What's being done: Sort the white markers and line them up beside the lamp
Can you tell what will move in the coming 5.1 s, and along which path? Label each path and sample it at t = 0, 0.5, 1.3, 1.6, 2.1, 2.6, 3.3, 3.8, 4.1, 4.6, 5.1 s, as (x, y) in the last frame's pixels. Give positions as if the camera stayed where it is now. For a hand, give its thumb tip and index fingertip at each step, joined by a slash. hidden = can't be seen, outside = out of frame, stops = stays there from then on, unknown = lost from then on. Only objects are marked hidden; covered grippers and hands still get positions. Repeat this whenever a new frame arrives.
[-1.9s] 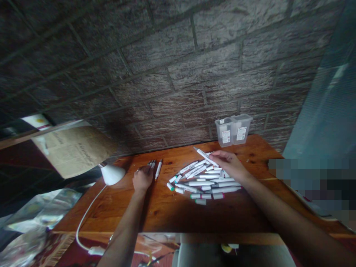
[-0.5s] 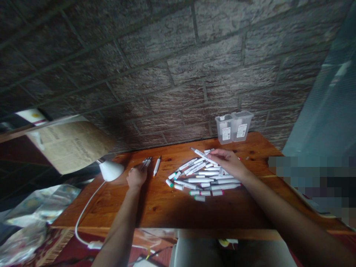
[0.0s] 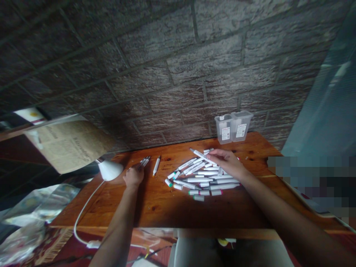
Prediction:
white marker: (203, 156) (202, 156) (199, 155) (204, 149) (198, 156) (194, 155) hidden hidden hidden (147, 165) (150, 163)
left hand: (143, 166)/(141, 163) (143, 165)/(141, 163) (148, 156)/(148, 156) (191, 150)/(192, 154) (195, 152)/(196, 158) (191, 150)/(191, 158) (162, 161)/(156, 162) (154, 163)/(151, 165) (149, 163)/(143, 162) (148, 162)/(146, 162) (150, 165)/(149, 165)

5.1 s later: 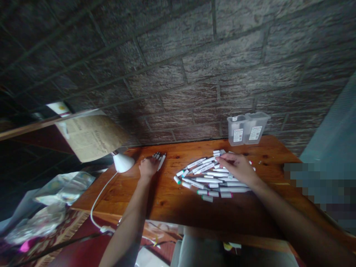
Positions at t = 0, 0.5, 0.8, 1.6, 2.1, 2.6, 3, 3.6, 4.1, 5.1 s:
right hand: (218, 159)/(218, 164) (217, 161)/(218, 167) (217, 161)/(217, 166) (216, 163)/(217, 169) (216, 163)/(218, 170) stops

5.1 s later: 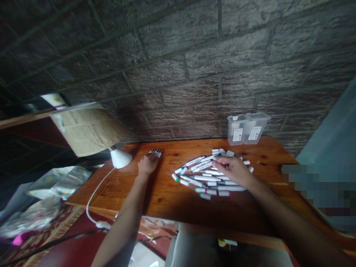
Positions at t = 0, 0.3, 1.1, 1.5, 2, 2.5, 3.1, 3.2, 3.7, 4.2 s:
white marker: hidden hidden hidden hidden hidden hidden hidden hidden (201, 151) (183, 167)
left hand: (158, 157)/(156, 154) (159, 157)/(157, 153) (162, 153)/(161, 150) (192, 167)/(196, 161) (189, 164)/(192, 162) (187, 161)/(190, 160) (178, 153)/(173, 143) (173, 151)/(165, 141) (180, 156)/(182, 161) (183, 161)/(189, 156)
right hand: (214, 163)/(218, 170) (216, 162)/(215, 164) (213, 171)/(213, 170) (214, 167)/(215, 170) (215, 167)/(216, 171) (209, 168)/(207, 167) (204, 167)/(202, 168) (204, 165)/(202, 165) (204, 155)/(199, 151) (195, 166)/(189, 164)

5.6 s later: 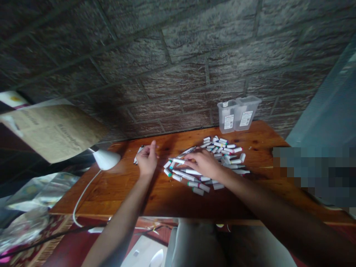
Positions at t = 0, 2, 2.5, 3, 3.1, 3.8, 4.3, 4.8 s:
white marker: (145, 152) hidden (132, 156) (133, 158) (133, 159) (134, 157) hidden hidden
right hand: (186, 162)/(185, 162) (193, 147)/(195, 152) (193, 149)/(195, 154) (192, 151)/(195, 155) (191, 152)/(194, 156) stops

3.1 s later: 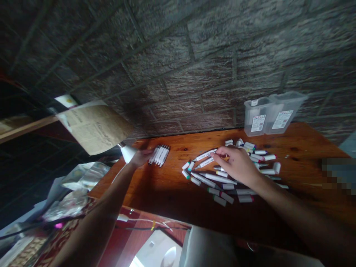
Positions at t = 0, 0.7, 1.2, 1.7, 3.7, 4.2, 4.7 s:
left hand: (155, 153)/(154, 154) (159, 150)/(158, 150) (169, 151)/(164, 145) unknown

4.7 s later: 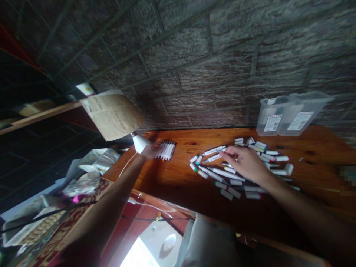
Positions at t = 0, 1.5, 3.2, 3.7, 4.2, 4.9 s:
white marker: (214, 151) (214, 151) (214, 151) (214, 151) (214, 151) (226, 146)
white marker: (213, 158) (213, 158) (213, 158) (213, 158) (213, 158) (221, 151)
right hand: (222, 154)/(225, 160) (221, 156)/(225, 163) (223, 154)/(225, 160) (225, 152)/(227, 158) (231, 145)/(232, 152) (238, 139)/(238, 146)

